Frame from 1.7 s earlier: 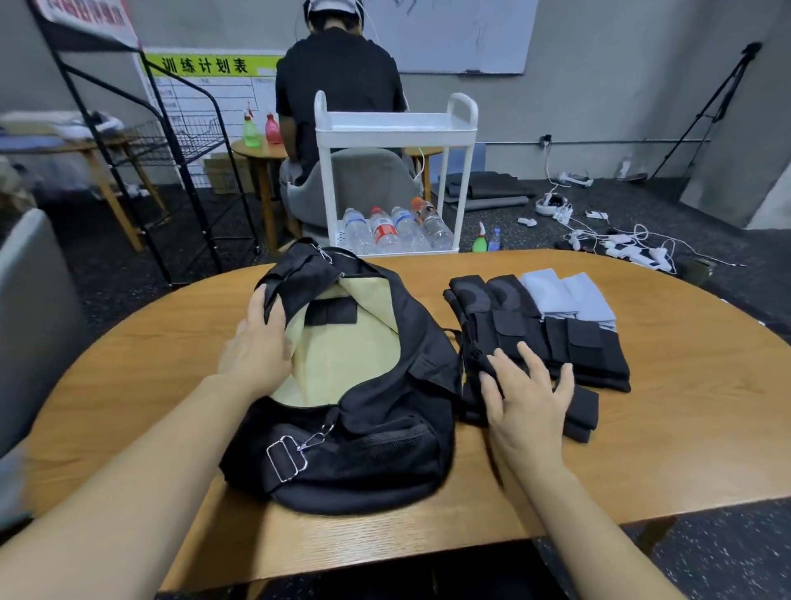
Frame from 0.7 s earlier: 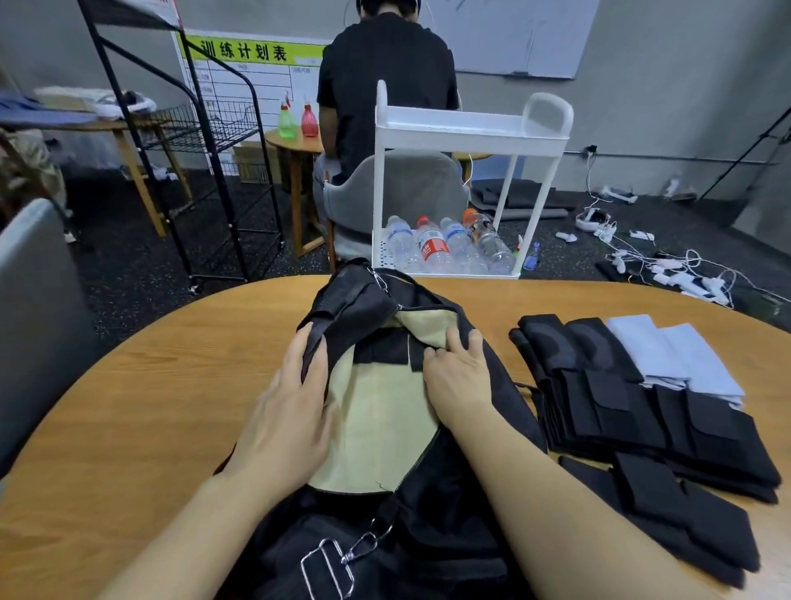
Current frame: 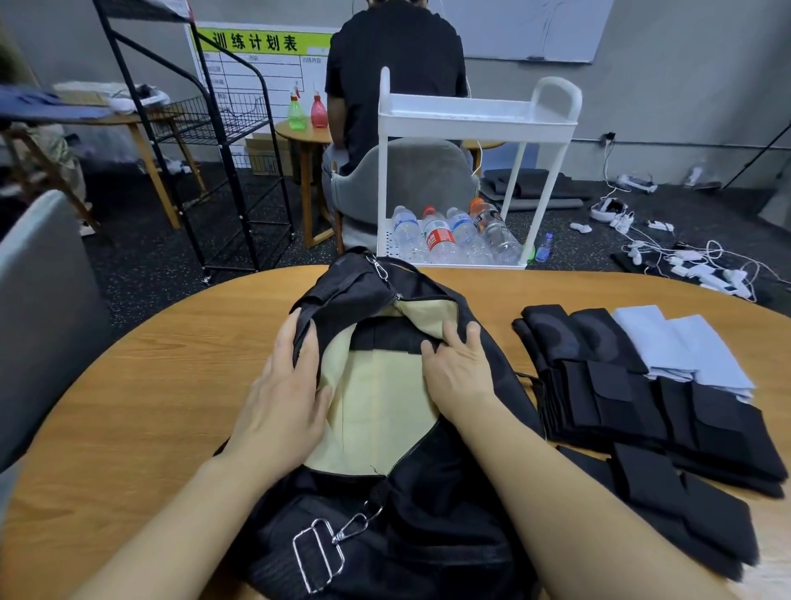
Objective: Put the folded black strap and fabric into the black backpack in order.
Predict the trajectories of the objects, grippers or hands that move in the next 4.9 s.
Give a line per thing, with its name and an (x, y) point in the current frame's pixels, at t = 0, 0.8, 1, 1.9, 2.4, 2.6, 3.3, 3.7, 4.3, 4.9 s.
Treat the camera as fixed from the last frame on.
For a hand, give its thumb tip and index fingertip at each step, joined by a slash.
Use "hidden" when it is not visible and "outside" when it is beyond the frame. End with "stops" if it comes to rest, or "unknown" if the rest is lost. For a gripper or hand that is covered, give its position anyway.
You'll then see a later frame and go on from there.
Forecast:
small folded black strap: (590, 470) (576, 460) (573, 458) (447, 388) (352, 384) (350, 374) (352, 368) (351, 364) (348, 376) (348, 376)
left hand: (329, 384)/(311, 320) (328, 387)/(318, 328) (332, 389)/(320, 330) (316, 389)/(301, 319) (311, 393)/(290, 322) (314, 396)/(292, 324) (316, 400)/(294, 326) (316, 402)/(302, 329) (307, 411)/(299, 336) (308, 411)/(296, 337)
right hand: (441, 363)/(438, 351) (571, 475)/(551, 427) (592, 528)/(585, 487) (482, 425)/(462, 416) (350, 431)/(341, 397) (342, 411)/(336, 383) (347, 409)/(340, 386) (360, 394)/(348, 383) (576, 532)/(558, 477) (590, 531)/(578, 505)

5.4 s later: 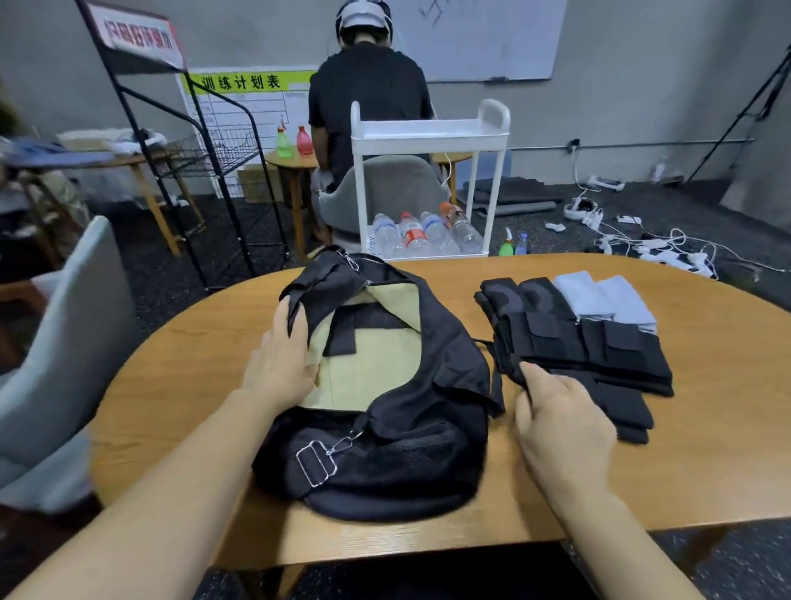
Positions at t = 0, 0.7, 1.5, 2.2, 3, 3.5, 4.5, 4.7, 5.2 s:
small folded black strap: (522, 375) (379, 354) (364, 337) stops
small folded black strap: (576, 382) (576, 382) (576, 382) (576, 382) (538, 388) (510, 382) (394, 364) (400, 355) (391, 337)
right hand: (528, 395)/(524, 369) (393, 381)/(386, 342) (376, 355)/(369, 346) (384, 354)/(375, 328) (535, 404)/(539, 370) (507, 394)/(512, 369) (413, 375)/(411, 368) (415, 367)/(413, 375) (400, 348)/(401, 324)

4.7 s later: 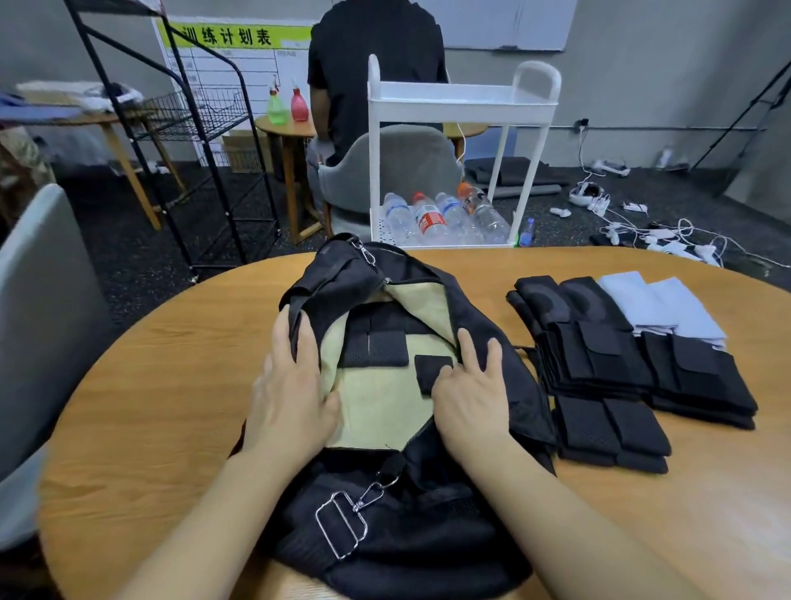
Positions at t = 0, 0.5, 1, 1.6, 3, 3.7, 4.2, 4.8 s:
small folded black strap: (434, 374) (419, 348) stops
small folded black strap: (587, 424) (587, 424) (587, 424) (582, 425) (349, 382) (351, 390) stops
small folded black strap: (587, 456) (587, 456) (587, 456) (587, 456) (587, 456) (586, 448) (586, 442) (632, 434)
left hand: (338, 383)/(298, 308) (341, 386)/(307, 310) (340, 390)/(325, 311) (336, 398)/(312, 321) (323, 390)/(299, 310) (319, 400)/(313, 334) (323, 412)/(319, 337) (320, 407)/(316, 331)
right hand: (453, 390)/(451, 399) (432, 363)/(431, 332) (466, 395)/(448, 353) (584, 468)/(592, 461) (359, 429)/(354, 421) (539, 431)/(534, 401) (585, 466)/(573, 452) (609, 466)/(613, 473)

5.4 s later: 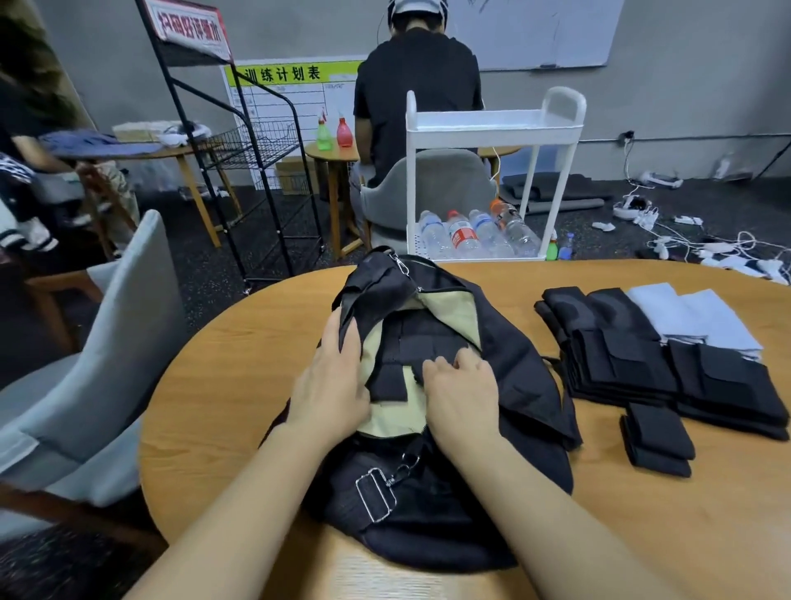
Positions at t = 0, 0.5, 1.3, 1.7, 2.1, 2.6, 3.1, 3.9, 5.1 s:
small folded black strap: (435, 375) (418, 376) (421, 384) stops
small folded black strap: (660, 430) (660, 430) (660, 430) (648, 432) (642, 434) (545, 352) (463, 387) (457, 378) (457, 381)
small folded black strap: (658, 461) (658, 461) (658, 461) (658, 461) (658, 461) (658, 461) (658, 461) (658, 461) (555, 371)
left hand: (357, 380)/(350, 311) (363, 383)/(350, 317) (358, 393)/(348, 324) (354, 397)/(347, 328) (355, 397)/(347, 326) (356, 393)/(346, 324) (360, 388)/(342, 317) (361, 390)/(344, 319) (373, 344)/(367, 313)
right hand: (453, 428)/(442, 408) (440, 445)/(430, 418) (590, 423)/(592, 408) (650, 454)/(643, 439) (667, 450)/(652, 442) (569, 366)/(559, 344) (483, 407)/(465, 405) (475, 400)/(464, 402) (572, 392)/(566, 385)

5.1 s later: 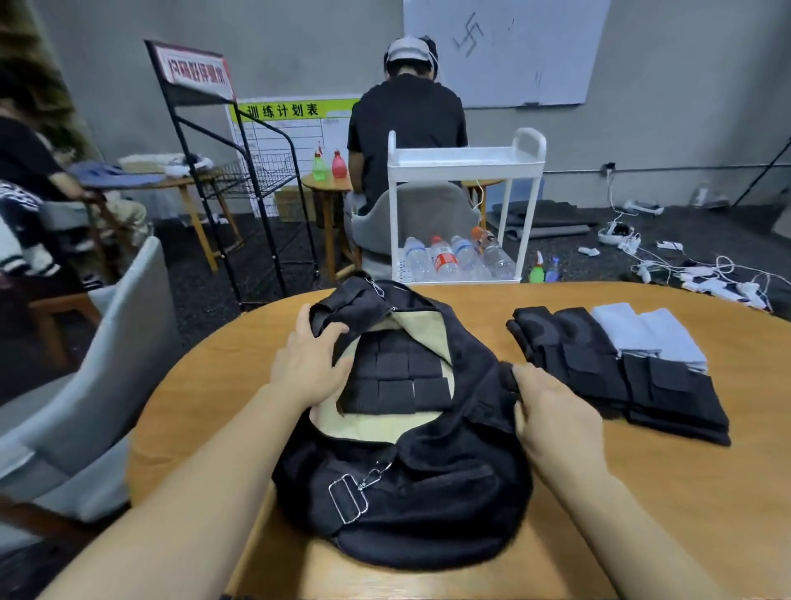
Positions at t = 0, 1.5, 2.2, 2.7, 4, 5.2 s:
black backpack with cream lining: (402, 430) (400, 399) (393, 427) (390, 425) (390, 416) (392, 412)
small folded black strap: (509, 377) (368, 331) (365, 340) stops
large folded black velcro wrap: (583, 370) (583, 370) (583, 370) (570, 366) (394, 340) (395, 338)
left hand: (350, 356)/(345, 328) (322, 341)/(337, 295) (325, 370)/(329, 315) (330, 378)/(330, 321) (327, 359)/(326, 297) (334, 363)/(330, 301)
right hand: (526, 398)/(521, 391) (354, 361)/(356, 325) (441, 371)/(438, 349) (568, 394)/(576, 347) (408, 396)/(397, 364) (373, 352)/(392, 331)

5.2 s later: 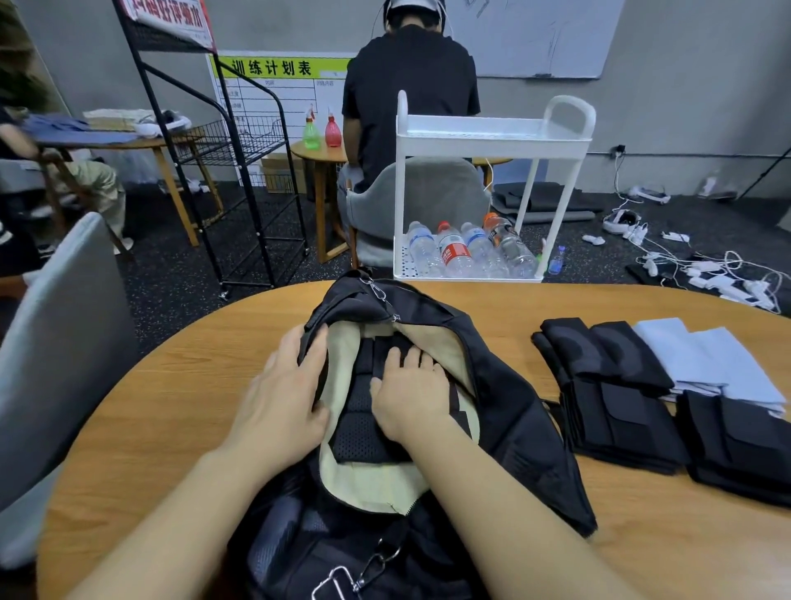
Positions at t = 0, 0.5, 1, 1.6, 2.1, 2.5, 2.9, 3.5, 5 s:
black backpack with cream lining: (402, 468) (405, 476) (395, 477) (397, 477) (403, 484) (403, 474) (404, 471) (401, 471) (399, 480)
large folded black velcro wrap: (402, 356) (400, 357) (415, 366) (415, 366) (415, 366) hidden hidden hidden hidden
large folded black velcro wrap: (624, 419) (624, 419) (624, 419) (627, 416) (529, 371) (372, 373) (394, 357) (398, 353) (414, 368)
right hand: (375, 376)/(398, 348) (380, 380)/(400, 354) (611, 453)/(618, 400) (647, 444)/(622, 408) (543, 422)/(524, 367) (391, 409)/(381, 376) (408, 400)/(404, 367) (413, 407)/(417, 380) (475, 387)/(477, 390)

